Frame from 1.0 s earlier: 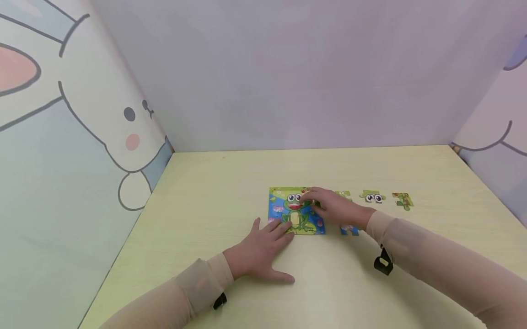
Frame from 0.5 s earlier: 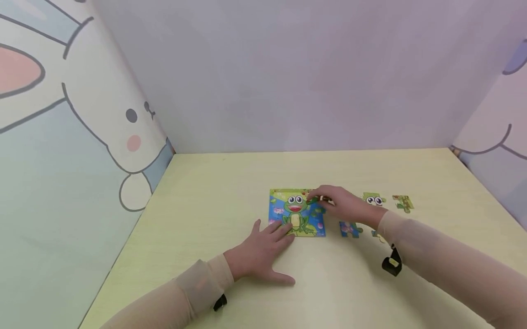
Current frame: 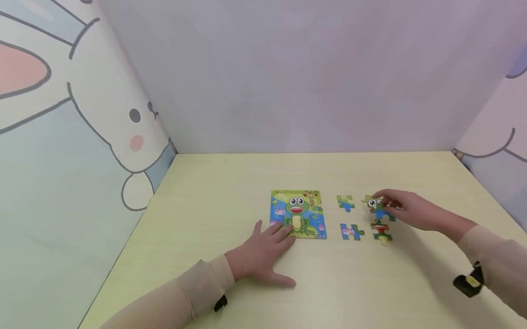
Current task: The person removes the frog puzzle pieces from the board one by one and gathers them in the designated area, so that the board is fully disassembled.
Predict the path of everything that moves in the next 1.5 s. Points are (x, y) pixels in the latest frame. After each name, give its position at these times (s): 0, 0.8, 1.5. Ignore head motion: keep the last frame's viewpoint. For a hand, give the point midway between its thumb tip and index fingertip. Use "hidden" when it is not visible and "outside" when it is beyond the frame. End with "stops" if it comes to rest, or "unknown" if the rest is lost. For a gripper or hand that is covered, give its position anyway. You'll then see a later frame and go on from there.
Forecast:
blue and green pond puzzle piece: (381, 213) (412, 237) hidden
right hand: (380, 207) (413, 214) (341, 207)

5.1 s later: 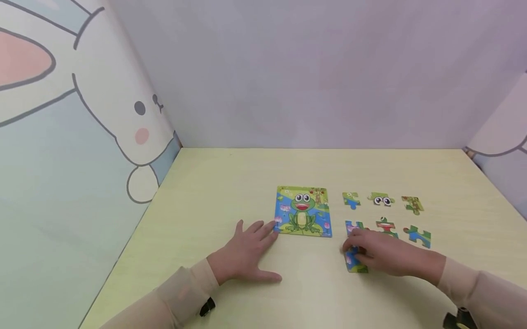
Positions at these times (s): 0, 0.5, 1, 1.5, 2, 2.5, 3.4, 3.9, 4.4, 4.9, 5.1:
frog belly and legs puzzle piece: (302, 225) (302, 225) (302, 225) (301, 222) (301, 221) (301, 220) (354, 231) (396, 268) stops
right hand: (352, 263) (333, 236) (302, 223) (301, 224) (301, 223) (301, 225) (352, 228) (395, 266) (383, 249) (324, 225) (317, 224)

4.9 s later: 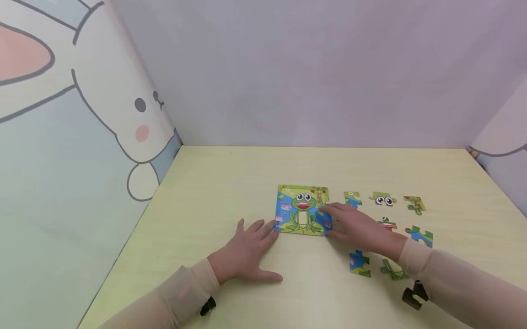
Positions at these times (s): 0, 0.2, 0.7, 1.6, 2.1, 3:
blue corner puzzle piece with pink flower: (323, 226) (323, 223) (323, 223) (325, 226) (382, 248) (443, 276)
right hand: (325, 225) (318, 223) (316, 224) (317, 224) (376, 246) (435, 277)

